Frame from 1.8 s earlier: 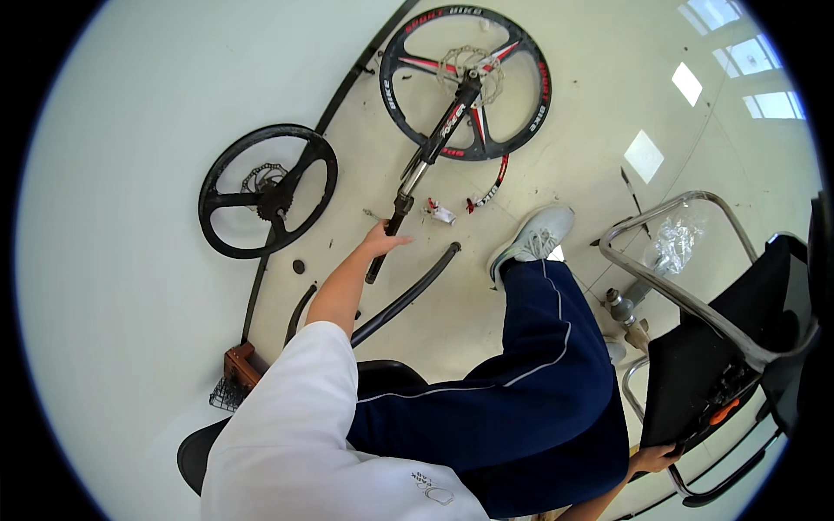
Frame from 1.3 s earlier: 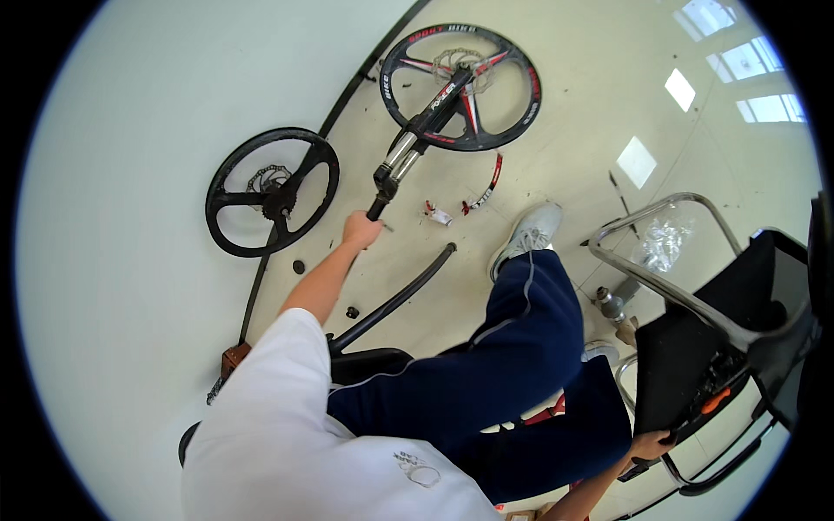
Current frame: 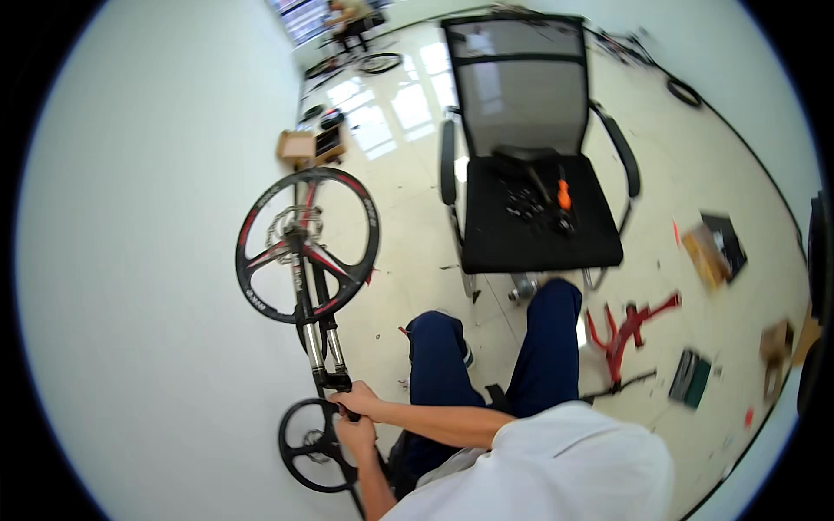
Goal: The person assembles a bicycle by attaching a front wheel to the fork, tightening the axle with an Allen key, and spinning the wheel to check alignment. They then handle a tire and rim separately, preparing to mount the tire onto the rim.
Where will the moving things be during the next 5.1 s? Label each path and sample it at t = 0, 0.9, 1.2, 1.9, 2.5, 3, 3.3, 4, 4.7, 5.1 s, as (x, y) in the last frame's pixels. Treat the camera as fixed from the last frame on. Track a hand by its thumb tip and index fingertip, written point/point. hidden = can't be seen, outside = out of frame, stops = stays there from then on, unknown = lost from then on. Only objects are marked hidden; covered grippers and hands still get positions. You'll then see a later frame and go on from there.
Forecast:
black and red bicycle wheel with suspension fork: (301, 258) (448, 5) (527, 2) (488, 57) (469, 62) (452, 69) stops
left hand: (360, 410)/(356, 414) (496, 187)/(489, 187) (527, 171)/(520, 172) (519, 190)/(514, 196) (515, 232)/(498, 223) (529, 310)/(525, 310) (560, 319)/(556, 320) (563, 289)/(555, 285) (585, 284)/(571, 284) (560, 277)/(545, 279)
right hand: (326, 401)/(338, 410) (460, 180)/(467, 178) (498, 165)/(506, 164) (497, 181)/(500, 183) (507, 194)/(515, 192) (629, 417)/(627, 416) (683, 475)/(682, 471) outside outside outside

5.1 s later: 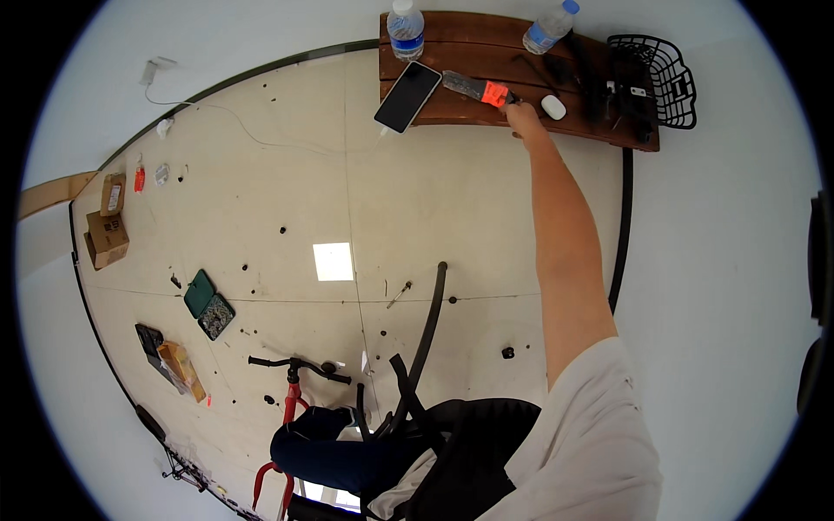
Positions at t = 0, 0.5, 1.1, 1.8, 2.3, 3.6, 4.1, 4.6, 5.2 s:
hex key set in orange holder: (493, 94) (496, 105) (494, 111) (482, 139) (363, 317) (356, 345) (384, 315) (346, 365) (287, 440)
large black Allen key: (537, 72) (537, 72) (537, 72) (537, 72) (537, 72) (425, 188) (461, 223) (413, 231) (224, 237)
left hand: outside outside outside outside (323, 396)/(290, 377) (357, 346)/(345, 347) (368, 322)/(368, 327) (320, 306)/(331, 320) (219, 420)/(223, 408)
right hand: (501, 109)/(505, 108) (513, 121)/(523, 128) (514, 128)/(507, 124) (511, 136)/(508, 148) (382, 305)/(373, 295) (349, 199)/(362, 239) (292, 274)/(308, 307) (257, 295)/(273, 323) (189, 391)/(207, 399)

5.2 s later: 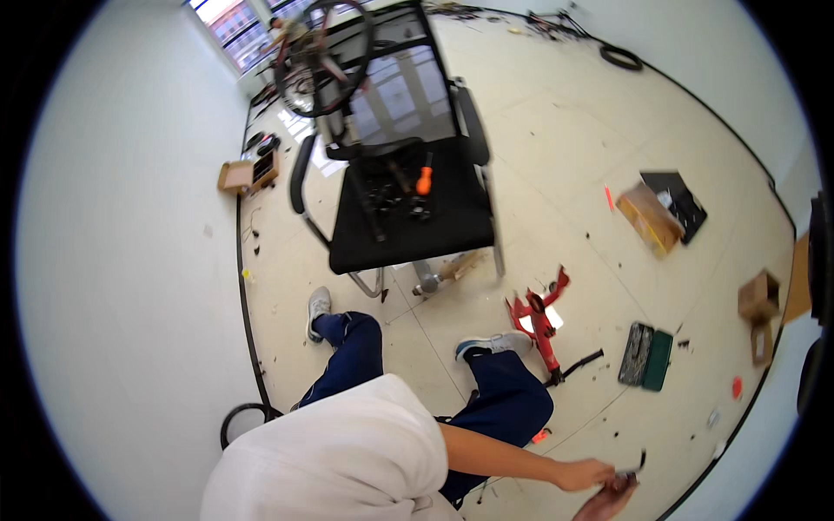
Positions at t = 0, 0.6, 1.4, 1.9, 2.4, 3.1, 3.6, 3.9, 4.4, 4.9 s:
black and red bicycle wheel with suspension fork: (323, 72) (323, 72) (323, 72) (323, 72) (323, 72) (339, 61) (334, 52) (346, 33) (314, 56) (329, 41)
large black Allen key: (636, 468) (473, 279) (274, 63) (288, 63) (277, 63) (307, 72) (302, 70) (319, 49) (281, 34) (261, 24)
left hand: (611, 475)/(607, 484) (401, 298)/(407, 292) (368, 297)/(371, 303) (371, 298)/(374, 303) (378, 300)/(380, 305) (388, 197)/(388, 203) (384, 194)/(386, 205) (369, 196)/(370, 206) (363, 200)/(366, 214) (363, 192)/(365, 208)
right hand: (638, 482)/(622, 479) (443, 301)/(440, 314) (340, 40)/(358, 43) (342, 59)/(356, 63) (339, 52)/(355, 57) (336, 77)/(350, 85) (324, 78)/(336, 90) (323, 67)/(331, 84) (303, 45)/(320, 56) (292, 32)/(309, 43)

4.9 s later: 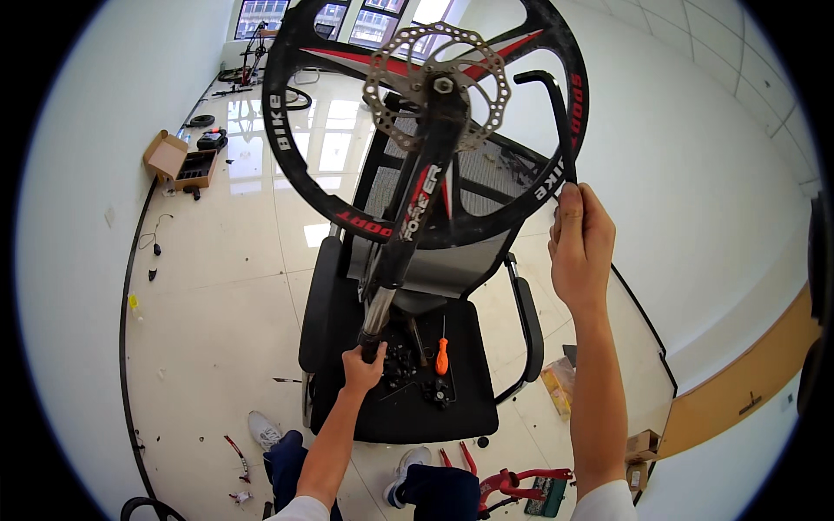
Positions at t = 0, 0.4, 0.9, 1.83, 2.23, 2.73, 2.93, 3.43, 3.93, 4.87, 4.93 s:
black and red bicycle wheel with suspension fork: (440, 130) (482, 148) (518, 182) (498, 169) (399, 132) (412, 124) (425, 126) (456, 145) (416, 163) (400, 170) (402, 158)
large black Allen key: (563, 130) (555, 149) (580, 171) (620, 213) (555, 148) (575, 122) (575, 126) (624, 106) (633, 112) (430, 415) (435, 426)
left hand: (384, 345)/(375, 360) (391, 351)/(383, 362) (387, 364)/(384, 363) (391, 355)/(384, 361) (377, 349)/(370, 362) (381, 351)/(372, 366) (383, 351)/(374, 366) (386, 338)/(381, 348) (394, 325)/(383, 334) stops
right hand: (569, 189)/(558, 216) (562, 195)/(559, 217) (504, 290)/(489, 312) (626, 263)/(625, 283) (568, 199)/(569, 223) (543, 137)/(547, 151) (549, 137)/(555, 154) (601, 180)/(600, 196) (631, 194)/(618, 205) (473, 323)/(462, 344) (444, 409)/(436, 421)

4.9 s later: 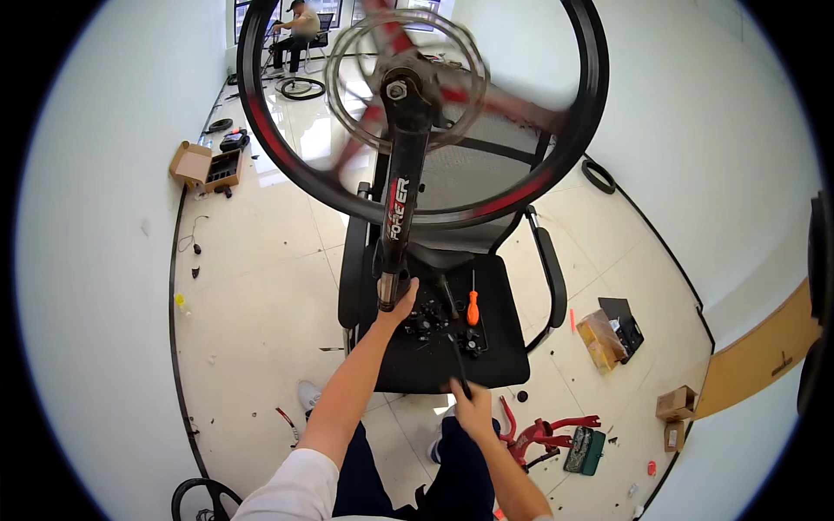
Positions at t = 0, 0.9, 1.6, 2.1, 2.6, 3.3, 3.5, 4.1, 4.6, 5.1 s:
black and red bicycle wheel with suspension fork: (408, 128) (339, 133) (411, 114) (384, 116) (329, 122) (341, 119) (348, 119) (434, 141) (511, 146) (402, 126)
large black Allen key: (460, 367) (535, 170) (557, 183) (538, 178) (493, 241) (526, 215) (521, 220) (599, 61) outside (507, 405)
left hand: (416, 280)/(408, 290) (399, 277)/(396, 294) (415, 277)/(409, 285) (407, 276)/(402, 285) (400, 275)/(394, 292) (402, 273)/(396, 291) (406, 275)/(401, 292) (421, 286)/(413, 295) (439, 289)/(432, 296) (412, 275)/(404, 285)
right hand: (467, 350)/(461, 363) (565, 192)/(593, 195) (580, 209)/(604, 220) (556, 208)/(575, 219) (547, 242)/(566, 234) (559, 242)/(584, 233) (567, 243)/(584, 234) (639, 111)/(642, 105) (637, 15)/(651, 37) (490, 392)/(486, 393)

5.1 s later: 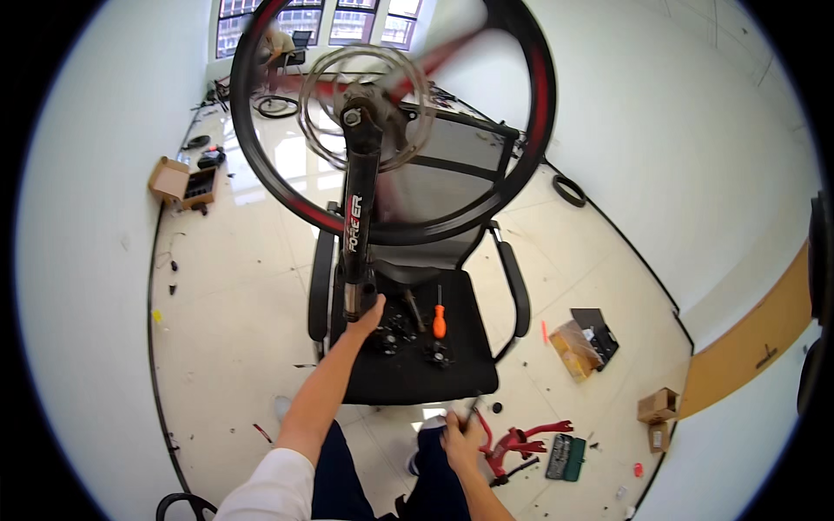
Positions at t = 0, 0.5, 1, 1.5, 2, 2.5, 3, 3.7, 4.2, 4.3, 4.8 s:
black and red bicycle wheel with suspension fork: (362, 146) (334, 139) (333, 150) (453, 162) (381, 128) (381, 140) (374, 157) (407, 167) (413, 173) (375, 159) (351, 158)
large black Allen key: (472, 410) (526, 210) (494, 195) (487, 251) (533, 313) (546, 236) (607, 111) (615, 139) (619, 157) (594, 204) (473, 365)
left hand: (375, 290)/(367, 300) (366, 290)/(363, 305) (370, 294)/(367, 308) (397, 299)/(389, 308) (382, 289)/(376, 290) (380, 298)/(374, 307) (380, 304)/(373, 315) (387, 308)/(378, 320) (385, 311)/(378, 320) (383, 307)/(375, 320) (377, 303)/(372, 316)
right hand: (454, 399)/(450, 400) (544, 246)/(550, 254) (538, 222)/(542, 209) (525, 273)/(527, 257) (526, 353)/(526, 347) (523, 270)/(526, 273) (542, 124)/(540, 137) outside/(554, 5) (527, 178)/(535, 194) (452, 342)/(459, 352) (468, 384)/(461, 400)

